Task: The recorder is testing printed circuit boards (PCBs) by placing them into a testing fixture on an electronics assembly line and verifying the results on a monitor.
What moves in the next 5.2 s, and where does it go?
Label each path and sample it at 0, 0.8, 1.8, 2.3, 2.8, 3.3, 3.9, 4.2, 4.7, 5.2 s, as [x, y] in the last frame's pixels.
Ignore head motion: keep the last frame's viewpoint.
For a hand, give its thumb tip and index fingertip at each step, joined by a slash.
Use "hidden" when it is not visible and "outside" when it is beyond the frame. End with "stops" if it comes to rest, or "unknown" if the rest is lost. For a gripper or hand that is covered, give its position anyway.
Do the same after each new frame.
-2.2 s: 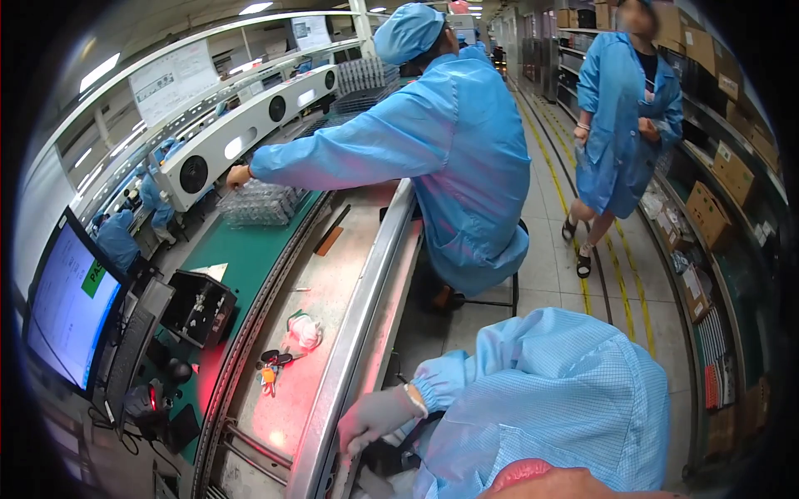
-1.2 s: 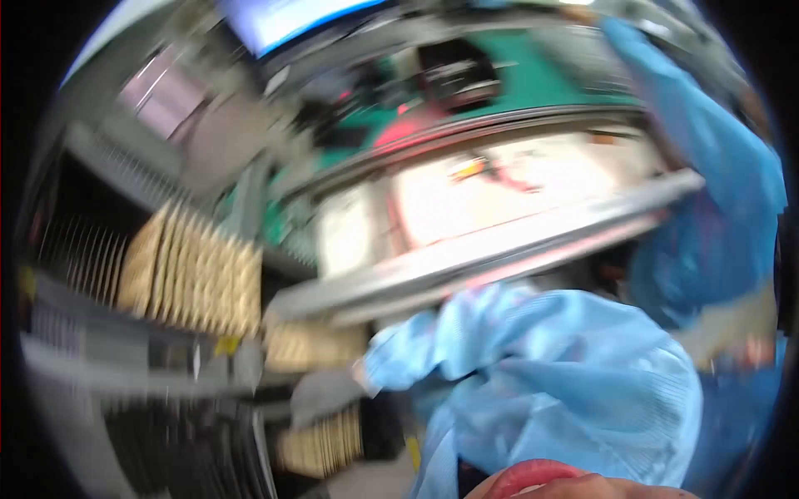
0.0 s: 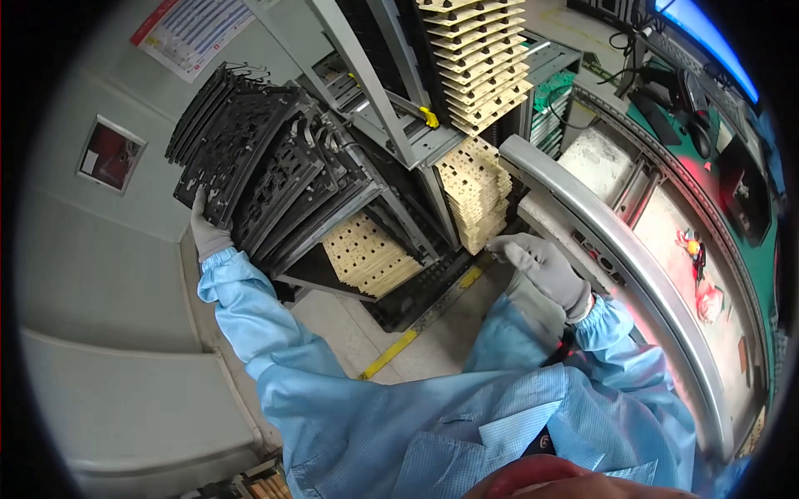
black perforated PCB carrier: [235, 150] [253, 116] [518, 188] [629, 253] [669, 231] [665, 226] [654, 231] [670, 222] [735, 249] [735, 249]
cream circuit board: hidden hidden outside outside outside outside outside [449, 2] [684, 197] [696, 202]
metal tweezers: hidden hidden hidden [709, 198] hidden hidden [716, 242] hidden hidden hidden
left hand: [199, 193]/[209, 185] [179, 133]/[191, 123] [286, 156]/[299, 134] [546, 209]/[536, 203] [618, 167]/[623, 180] [628, 177]/[624, 182] [517, 15]/[503, 7] outside/[456, 1] [665, 230]/[669, 231] [631, 196]/[621, 189]
right hand: [509, 253]/[495, 248] [508, 231]/[491, 233] [486, 206]/[476, 197] [705, 191]/[693, 194] [717, 225]/[691, 217] [717, 231]/[702, 224] [713, 240]/[712, 231] [718, 236]/[724, 227] [739, 223]/[704, 187] [736, 216]/[709, 196]

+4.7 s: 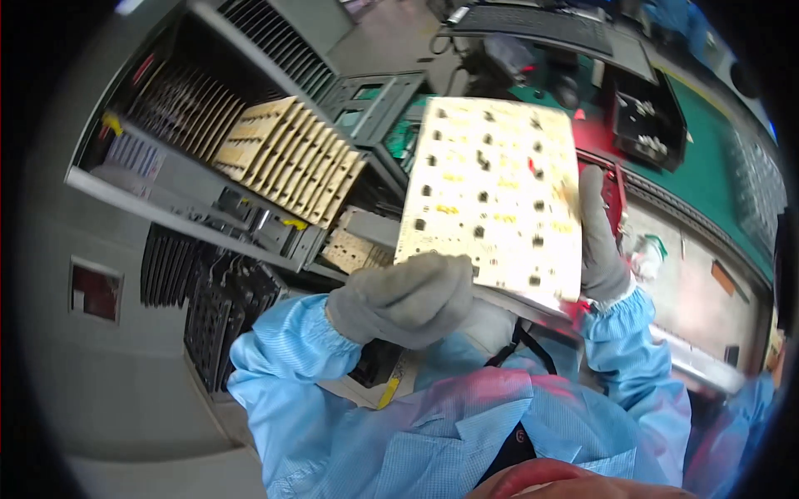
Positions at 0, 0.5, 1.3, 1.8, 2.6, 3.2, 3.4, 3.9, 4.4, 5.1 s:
black perforated PCB carrier: [604, 206] [604, 206] [550, 234] [531, 167] [531, 167] [582, 224] [579, 225] [586, 227] [585, 230] [584, 223]
cream circuit board: [493, 200] [559, 162] [579, 154] [557, 238] [585, 212] [586, 219] [582, 220] [588, 223] [587, 228] [586, 220]
metal tweezers: hidden hidden hidden [632, 183] [643, 186] [646, 185] [645, 183] hidden hidden [665, 210]
left hand: [445, 269]/[449, 268] [477, 208]/[474, 202] [486, 218]/[484, 205] [508, 226]/[537, 249] [521, 223]/[527, 198] [527, 189]/[534, 178] [527, 198]/[534, 184] [538, 183]/[537, 171] [556, 153]/[548, 144] [554, 155]/[553, 153]
right hand: [597, 172]/[526, 164] [616, 150]/[579, 145] [621, 170]/[625, 136] [621, 179]/[584, 198] [629, 228]/[639, 199] [631, 223]/[638, 203] [633, 214]/[638, 197] [654, 206]/[652, 183] [646, 192]/[654, 189] [559, 213]/[566, 180]

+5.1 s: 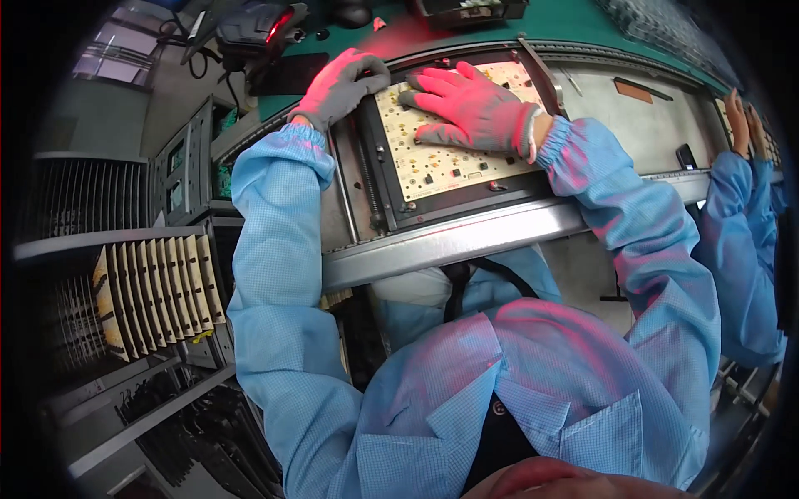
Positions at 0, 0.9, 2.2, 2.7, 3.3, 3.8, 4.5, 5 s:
black perforated PCB carrier: [459, 137] [493, 115] [629, 182] [698, 134] stops
cream circuit board: [459, 131] [483, 114] [667, 214] [705, 135] stops
black perforated PCB carrier: hidden hidden hidden hidden [231, 484] [294, 458] [372, 196] [379, 154]
metal tweezers: [538, 62] [538, 62] [538, 62] hidden hidden [241, 491] [465, 129] hidden
left hand: [382, 79]/[380, 77] [402, 185]/[411, 179] [192, 361]/[175, 340] [167, 448]/[163, 439] outside/[251, 497] [311, 486]/[298, 460] [271, 218]/[295, 209] [291, 170]/[316, 166]
right hand: [424, 136]/[411, 96] [585, 169]/[582, 157] [376, 217]/[390, 193] [429, 114]/[451, 109] [264, 365]/[261, 347] [243, 425]/[224, 391] [428, 79]/[419, 90] [445, 61]/[432, 81]

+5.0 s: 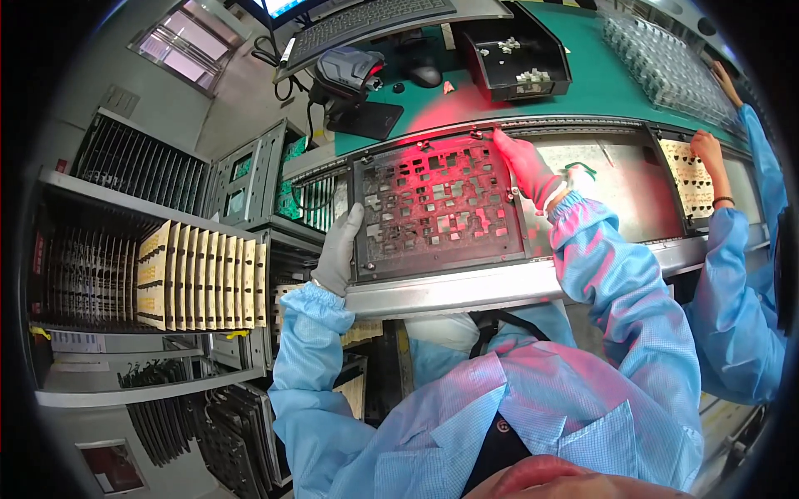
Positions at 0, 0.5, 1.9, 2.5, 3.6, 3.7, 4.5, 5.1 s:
black perforated PCB carrier: [437, 206] [445, 207] [421, 238] [421, 238] [421, 238] [421, 238] [490, 199] [488, 205]
cream circuit board: [152, 274] [153, 275] [450, 160] [458, 135] [449, 213] [468, 203] [491, 194] [491, 198]
left hand: [359, 205]/[379, 206] [189, 260]/[174, 255] [384, 248]/[370, 227] [383, 248]/[375, 232] [476, 225]/[514, 216] [490, 221]/[525, 214] [424, 259]/[425, 247] [448, 140]/[430, 140]
right hand: [500, 130]/[487, 146] [509, 133]/[508, 131] [515, 110]/[476, 116] [519, 91]/[483, 93] [536, 261]/[515, 196] [534, 261]/[519, 202] [545, 195]/[539, 157] [531, 132]/[536, 122]

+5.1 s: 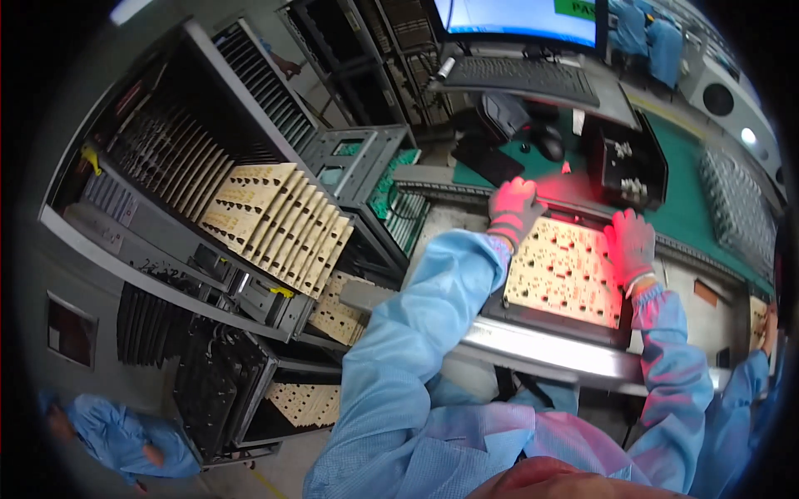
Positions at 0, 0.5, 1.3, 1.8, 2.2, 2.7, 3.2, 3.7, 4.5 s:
black perforated PCB carrier: [564, 274] [569, 270] [601, 267] [589, 277] [578, 261] [671, 292] [676, 304] stops
cream circuit board: [566, 271] [571, 268] [593, 266] [586, 275] [582, 253] [672, 283] [676, 302] stops
black perforated PCB carrier: [215, 387] [215, 387] [215, 387] [215, 387] [215, 387] [215, 387] [215, 382] [227, 359] [214, 391]
left hand: [545, 208]/[531, 202] [537, 202]/[538, 198] [547, 266]/[552, 243] [514, 307]/[522, 295] [506, 310]/[514, 293] [189, 392]/[180, 387] [186, 421]/[185, 426] [204, 395]/[201, 393] [196, 437]/[201, 415]
right hand: [611, 229]/[619, 222] [623, 237]/[623, 228] [637, 328]/[642, 302] [630, 316]/[632, 300] [527, 286]/[522, 264] [559, 273]/[583, 277] [394, 323]/[425, 309] [393, 325]/[415, 316] [386, 349]/[404, 337]

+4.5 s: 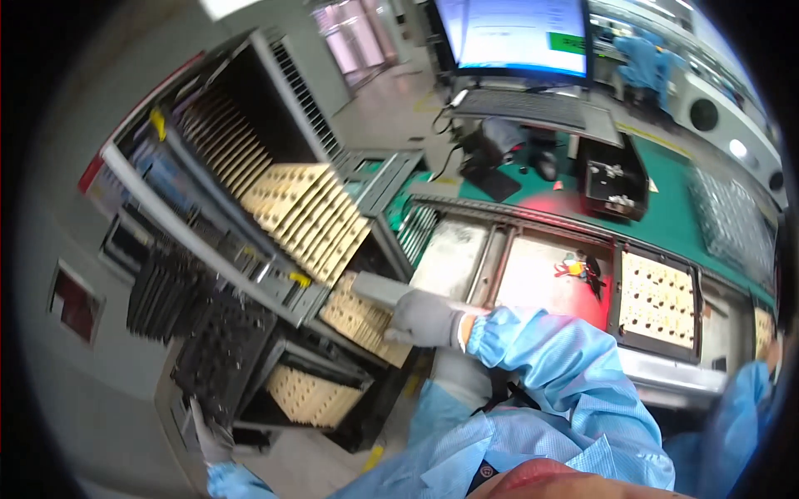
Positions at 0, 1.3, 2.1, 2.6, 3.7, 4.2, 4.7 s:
black perforated PCB carrier: [222, 356] [451, 299] [509, 277] [515, 268] [508, 274] [521, 301] [534, 293]
cream circuit board: [281, 193] [281, 193] [281, 193] [281, 193] [328, 203] [545, 236] [554, 216]
left hand: [192, 403]/[202, 384] [378, 315]/[387, 300] [457, 252]/[464, 269] [465, 245]/[467, 262] [373, 210]/[366, 196] [486, 281]/[484, 254] [486, 279]/[482, 260]
right hand: [388, 337]/[406, 330] [525, 265]/[550, 242] [572, 242]/[571, 240] [581, 230]/[575, 230] [543, 245]/[537, 224] [599, 222]/[562, 214] [606, 202]/[566, 194]

